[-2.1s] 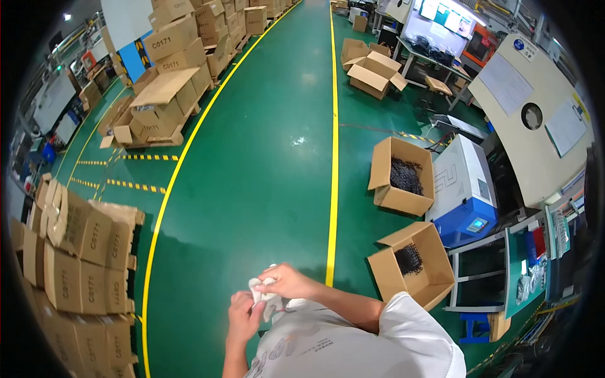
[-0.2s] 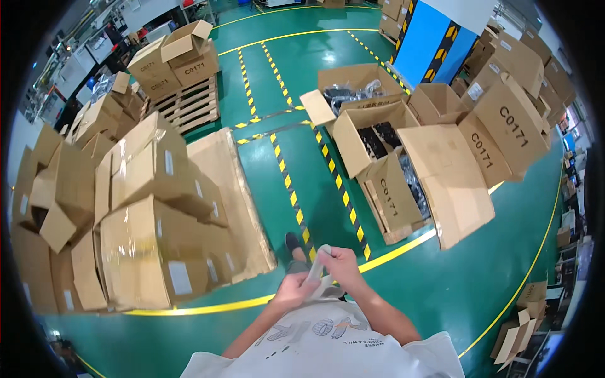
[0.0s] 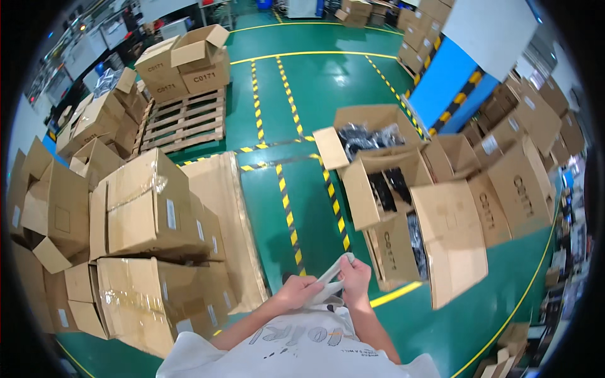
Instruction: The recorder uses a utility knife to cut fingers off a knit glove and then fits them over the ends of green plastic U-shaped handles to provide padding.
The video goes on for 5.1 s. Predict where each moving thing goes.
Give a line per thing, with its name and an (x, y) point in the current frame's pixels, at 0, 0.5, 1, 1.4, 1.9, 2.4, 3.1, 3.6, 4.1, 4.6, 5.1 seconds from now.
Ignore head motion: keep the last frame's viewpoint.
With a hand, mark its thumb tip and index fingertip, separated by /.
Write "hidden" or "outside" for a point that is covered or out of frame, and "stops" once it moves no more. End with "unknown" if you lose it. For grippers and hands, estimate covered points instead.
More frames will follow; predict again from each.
white knit glove with red cuff: (331, 277) (303, 141) (284, 79) (296, 47) (304, 26) (314, 16) (334, 4) (348, 3) (366, 5) (377, 3) (392, 5)
left hand: (322, 286)/(320, 289) (294, 143)/(294, 149) (278, 74)/(282, 76) (295, 36)/(297, 39) (303, 21)/(303, 24) (314, 15)/(314, 16) (334, 3)/(335, 5) (348, 3)/(348, 4) (366, 5)/(365, 6) (377, 2)/(378, 4) (392, 5)/(393, 6)
right hand: (342, 259)/(340, 266) (306, 129)/(306, 135) (286, 75)/(285, 78) (301, 43)/(301, 47) (310, 23)/(310, 26) (320, 12)/(319, 15) (340, 4)/(340, 5) (356, 3)/(355, 4) (375, 6)/(373, 7) (380, 4)/(380, 5) (398, 7)/(397, 7)

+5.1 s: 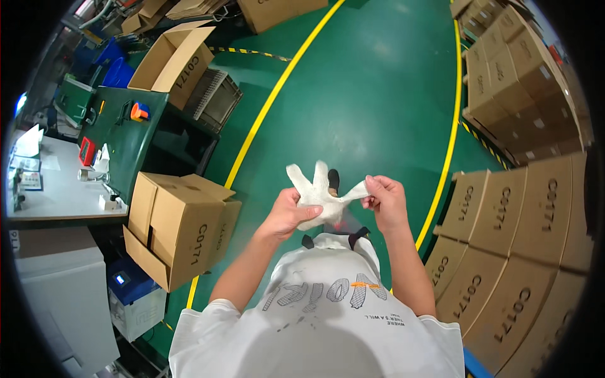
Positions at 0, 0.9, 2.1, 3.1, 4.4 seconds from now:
white knit glove with red cuff: (320, 198) outside (197, 37) (165, 35) (109, 87)
left hand: (320, 208)/(324, 193) outside (200, 33)/(195, 40) (164, 36)/(165, 39) (106, 90)/(107, 92)
right hand: (366, 178)/(362, 189) outside (220, 6)/(221, 7) (150, 39)/(150, 41) (109, 82)/(109, 84)

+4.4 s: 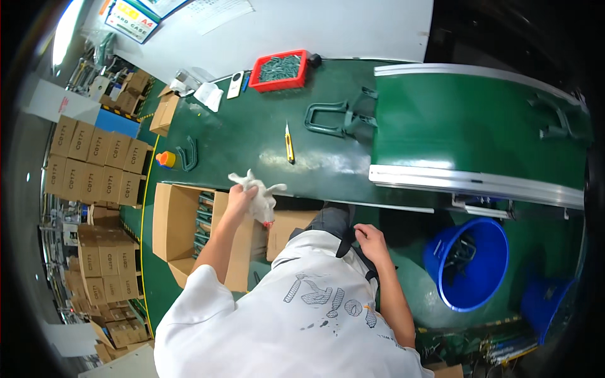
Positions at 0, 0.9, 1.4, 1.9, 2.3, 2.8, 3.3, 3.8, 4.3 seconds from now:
white knit glove with red cuff: (259, 197) (268, 154) (260, 158) (251, 173) (254, 175) (249, 178) (247, 169) (246, 177) (249, 178)
yellow utility knife: (288, 145) (289, 146) (253, 163) (245, 178) (243, 183) (251, 178) (255, 180) (246, 182) (238, 186)
left hand: (256, 187)/(258, 185) (262, 178)/(267, 172) (260, 175)/(255, 171) (251, 192)/(247, 193) (254, 193)/(249, 197) (244, 192)/(239, 194) (252, 184)/(246, 184) (250, 194)/(246, 196) (257, 197)/(251, 198)
right hand: (358, 231)/(357, 226) (297, 155)/(302, 151) (266, 167)/(267, 161) (258, 181)/(257, 177) (257, 185)/(255, 181) (264, 181)/(264, 177) (264, 182)/(266, 180) (259, 185)/(259, 181) (251, 187)/(251, 184)

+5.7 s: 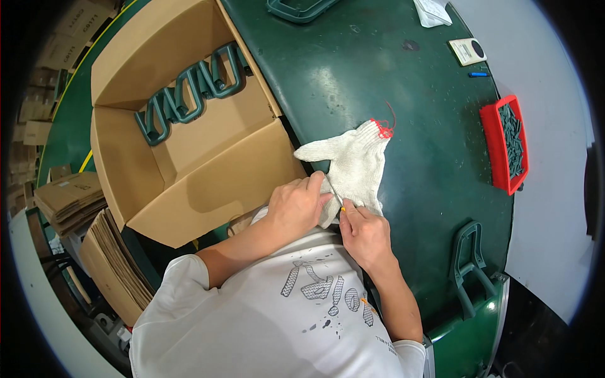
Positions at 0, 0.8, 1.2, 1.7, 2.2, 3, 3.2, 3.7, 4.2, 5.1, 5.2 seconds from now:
white knit glove with red cuff: (354, 167) (354, 167) (354, 164) (347, 166) (347, 165) (351, 162) (350, 162) (350, 162) (348, 164) (385, 142) (387, 139)
yellow utility knife: (342, 207) (340, 205) (339, 205) (335, 206) (333, 207) (340, 201) (339, 204) (337, 199) (342, 199) (400, 199) (406, 201)
left hand: (324, 194)/(318, 182) (320, 191)/(321, 180) (319, 193)/(324, 180) (313, 189)/(313, 179) (314, 187)/(312, 177) (321, 184)/(318, 179) (321, 184)/(317, 180) (320, 184)/(318, 182) (319, 180)/(324, 187) (377, 154)/(377, 147) (379, 153)/(381, 149)
right hand: (345, 215)/(346, 202) (340, 212)/(342, 199) (341, 211)/(343, 198) (336, 212)/(337, 199) (334, 214)/(336, 201) (342, 212)/(345, 195) (340, 213)/(342, 197) (342, 210)/(342, 195) (341, 206)/(344, 192) (395, 203)/(396, 188) (399, 205)/(401, 190)

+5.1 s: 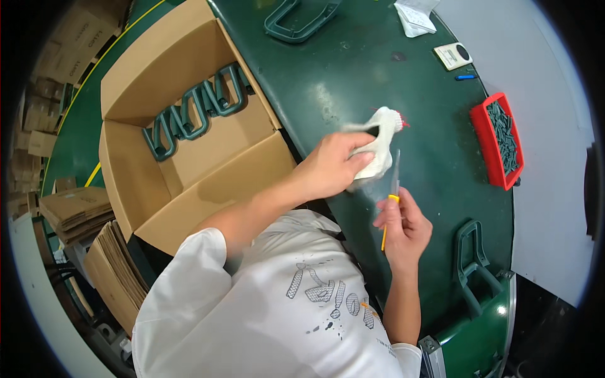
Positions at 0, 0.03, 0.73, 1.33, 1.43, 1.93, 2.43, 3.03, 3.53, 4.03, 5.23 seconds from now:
white knit glove with red cuff: (375, 146) (377, 144) (352, 154) (347, 158) (348, 158) (349, 161) (348, 164) (346, 163) (344, 162) (344, 163) (361, 165)
yellow utility knife: (393, 198) (399, 200) (338, 188) (336, 190) (336, 190) (336, 192) (337, 199) (330, 198) (329, 197) (346, 198) (360, 203)
left hand: (368, 158)/(369, 152) (371, 157)/(373, 154) (326, 172)/(322, 167) (319, 197)/(319, 171) (319, 196)/(319, 170) (318, 186)/(317, 175) (312, 180)/(308, 172) (309, 183)/(309, 176) (303, 185)/(311, 174) (315, 184)/(316, 176) (345, 189)/(349, 153)
right hand: (389, 202)/(389, 189) (393, 204)/(394, 190) (340, 196)/(341, 183) (337, 199)/(338, 185) (337, 199)/(338, 186) (337, 201)/(339, 189) (338, 210)/(340, 195) (332, 208)/(335, 193) (332, 209)/(334, 193) (344, 206)/(347, 192) (358, 209)/(365, 196)

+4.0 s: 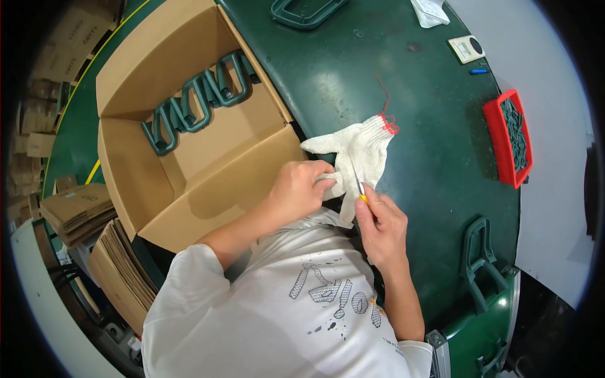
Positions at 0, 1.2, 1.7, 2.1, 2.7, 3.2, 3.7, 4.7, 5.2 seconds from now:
white knit glove with red cuff: (358, 157) (375, 159) (366, 173) (367, 174) (365, 180) (371, 187) (370, 188) (390, 151) (390, 151)
yellow utility knife: (362, 196) (377, 202) (380, 212) (384, 220) (382, 223) (380, 222) (382, 228) (399, 202) (440, 217)
white knit glove fingertip piece: hidden hidden hidden hidden hidden hidden hidden (323, 110) (420, 198)
left hand: (329, 180)/(330, 172) (364, 187)/(367, 149) (365, 194)/(372, 186) (364, 195)/(370, 190) (362, 200)/(368, 198) (361, 207)/(371, 207) (357, 206)/(372, 209) (342, 115)/(342, 109) (395, 178)/(393, 167)
right hand: (361, 204)/(363, 188) (374, 207)/(383, 195) (374, 214)/(384, 203) (378, 220)/(386, 213) (379, 222)/(385, 217) (375, 225)/(382, 219) (379, 228)/(388, 222) (394, 198)/(396, 191) (434, 212)/(434, 206)

